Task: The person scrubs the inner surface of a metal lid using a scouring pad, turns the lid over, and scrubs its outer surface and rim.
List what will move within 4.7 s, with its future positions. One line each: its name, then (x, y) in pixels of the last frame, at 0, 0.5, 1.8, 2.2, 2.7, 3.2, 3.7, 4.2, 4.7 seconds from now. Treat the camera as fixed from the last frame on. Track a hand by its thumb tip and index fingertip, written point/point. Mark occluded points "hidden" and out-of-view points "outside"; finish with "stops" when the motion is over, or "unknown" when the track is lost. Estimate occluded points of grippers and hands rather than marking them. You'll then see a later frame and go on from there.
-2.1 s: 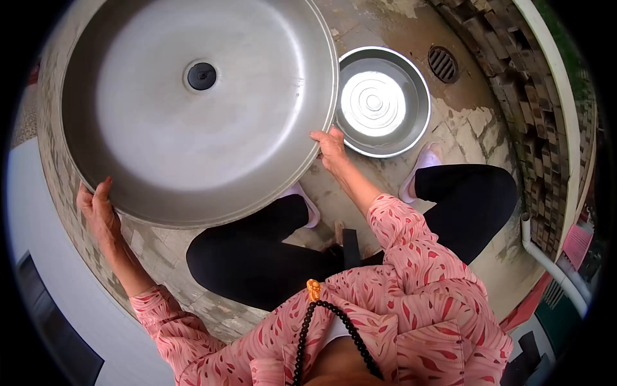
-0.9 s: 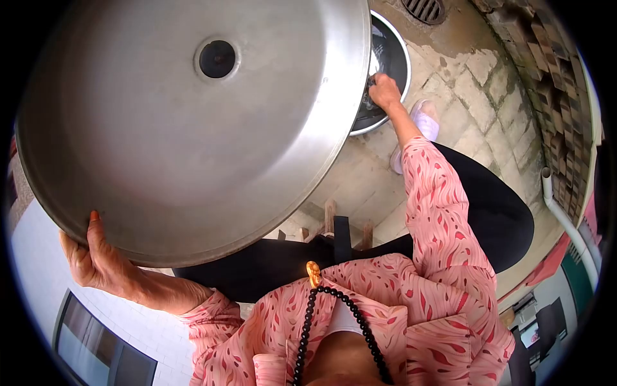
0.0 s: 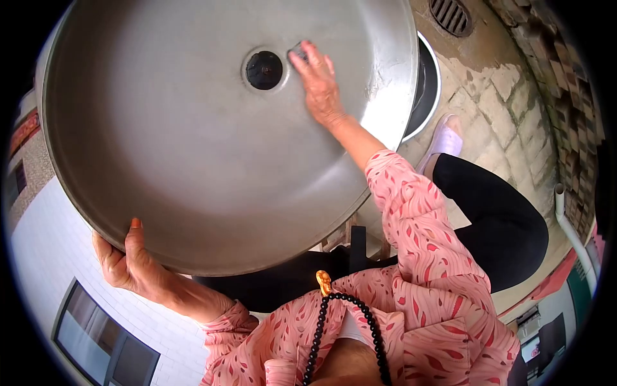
large round metal lid: (255, 81) (240, 89) (272, 90) (277, 85) (269, 79) (269, 92) (255, 67) (257, 81) (241, 95)
gray scouring pad: (299, 52) (242, 2) (309, 110) (358, 97) (381, 72) (404, 90) (365, 76) (407, 80) (400, 56)
left hand: (130, 219)/(108, 206) (134, 216)/(114, 201) (131, 207)/(106, 192) (123, 217)/(96, 208) (120, 217)/(95, 214) (125, 204)/(102, 202) (113, 208)/(81, 208) (132, 202)/(118, 199) (123, 217)/(111, 214)
right hand: (308, 73)/(294, 56) (215, 61)/(200, 39) (308, 136)/(298, 113) (347, 118)/(351, 93) (385, 92)/(370, 74) (395, 113)/(392, 91) (361, 101)/(351, 81) (408, 88)/(402, 77) (403, 70)/(395, 58)

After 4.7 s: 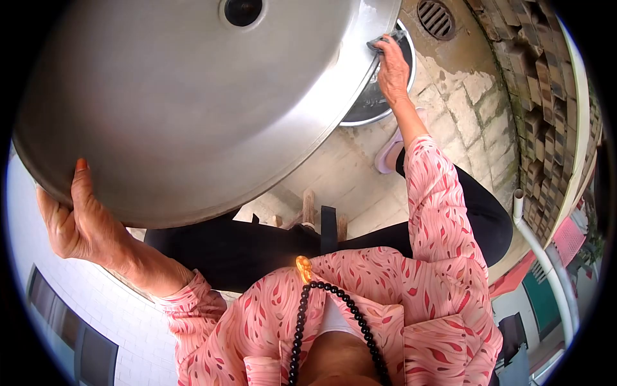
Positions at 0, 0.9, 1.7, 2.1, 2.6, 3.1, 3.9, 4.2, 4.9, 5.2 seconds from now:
large round metal lid: (229, 41) (229, 5) (268, 45) (258, 28) (244, 40) (254, 30) (267, 70) (261, 76) (298, 43) (289, 37)
gray scouring pad: (382, 43) outside (339, 77) (313, 85) (392, 70) (370, 55) (372, 100) (340, 117) (342, 136) (342, 128)
left hand: (77, 162)/(65, 158) (97, 140)/(69, 117) (70, 184)/(76, 110) (114, 165)/(101, 151) (50, 154)/(35, 134) unknown
right hand: (382, 57)/(376, 45) outside (324, 98)/(339, 73) (306, 107)/(312, 80) (387, 76)/(391, 64) (372, 71)/(363, 56) (369, 120)/(365, 102) (343, 135)/(336, 120) (337, 146)/(333, 135) (340, 141)/(333, 130)

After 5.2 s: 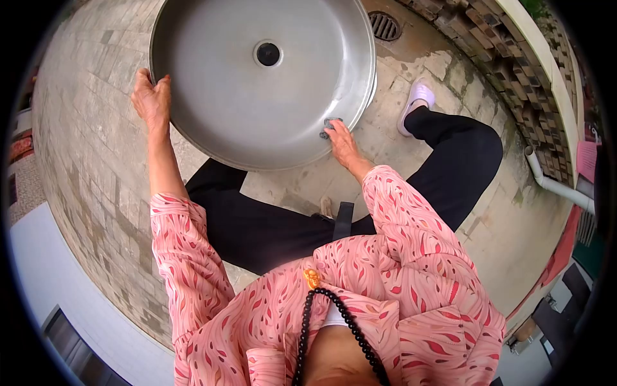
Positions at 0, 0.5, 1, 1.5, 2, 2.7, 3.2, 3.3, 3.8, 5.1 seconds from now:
large round metal lid: (266, 58) (260, 52) (258, 59) (253, 77) (254, 93) (261, 43) (252, 34) (247, 31) (246, 34) (244, 29)
gray scouring pad: (331, 127) (346, 66) (346, 86) (325, 123) (317, 126) (350, 27) (256, 114) (215, 71) (257, 71) outside
right hand: (332, 139)/(324, 131) (344, 85)/(343, 68) (346, 106)/(344, 89) (334, 143)/(322, 125) (334, 143)/(317, 127) (356, 47)/(349, 35) (263, 139)/(253, 117) (227, 96)/(215, 75) (258, 95)/(253, 71) outside

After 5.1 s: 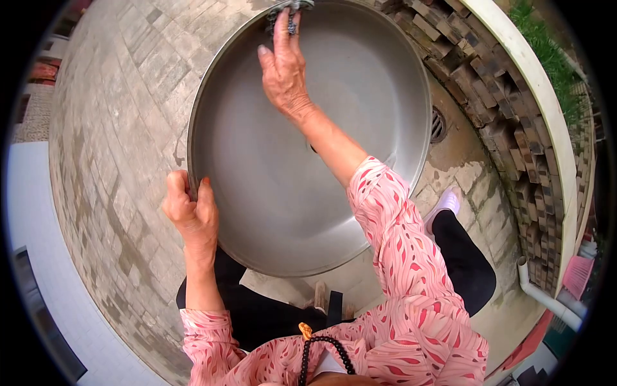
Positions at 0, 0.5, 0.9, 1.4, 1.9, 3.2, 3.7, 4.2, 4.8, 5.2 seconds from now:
large round metal lid: (314, 142) (315, 141) (317, 147) (321, 143) (323, 152) hidden hidden hidden (335, 126) (328, 141)
gray scouring pad: (286, 16) (275, 15) (390, 41) (313, 12) (400, 64) hidden hidden hidden (435, 45) (429, 113)
right hand: (262, 47)/(290, 6) (283, 18)/outside (382, 45)/(393, 41) (314, 16)/(314, 6) (393, 66)/(402, 63) unknown

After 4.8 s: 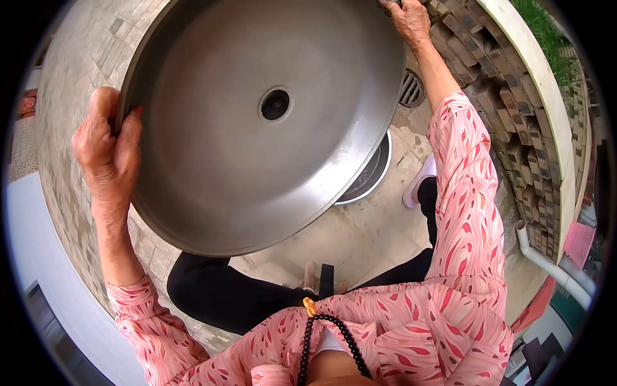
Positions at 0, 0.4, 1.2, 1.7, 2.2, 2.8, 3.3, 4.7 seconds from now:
large round metal lid: (270, 108) (276, 122) (254, 132) (258, 110) (261, 120) (258, 177) (252, 212) (239, 195)
gray scouring pad: (389, 4) (398, 77) (370, 141) (370, 84) (365, 80) (314, 193) (240, 247) (245, 260)
left hand: (130, 108)/(122, 111) (135, 114)/(124, 121) (113, 152)/(106, 154) (112, 145)/(104, 158) (117, 149)/(106, 150) (132, 140)/(123, 145) (140, 154)/(135, 163) (154, 164)/(144, 164)
right hand: (384, 1)/outside (389, 78)/(396, 75) (371, 149)/(369, 140) (375, 90)/(369, 81) (377, 86)/(370, 81) (323, 199)/(317, 193) (255, 253)/(250, 241) (240, 262)/(241, 256)

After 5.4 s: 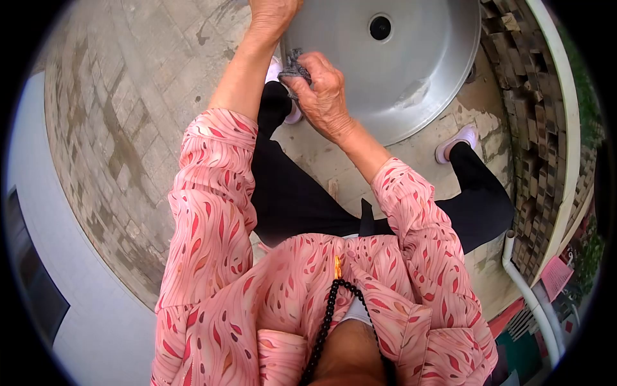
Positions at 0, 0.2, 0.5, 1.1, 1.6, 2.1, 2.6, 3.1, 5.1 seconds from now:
large round metal lid: (380, 35) (380, 26) (383, 26) (383, 24) (386, 25) (416, 44) (476, 57) (448, 4) (335, 30)
gray scouring pad: (295, 69) (295, 65) (299, 49) outside outside outside hidden hidden (409, 93)
left hand: outside outside outside (314, 17)/outside (292, 1)/outside outside (365, 26)/(354, 34) (314, 41)/(328, 53) (268, 75)/(269, 78)
right hand: (288, 80)/(299, 68) (285, 72)/(297, 61) (290, 49)/(302, 43) outside outside unknown

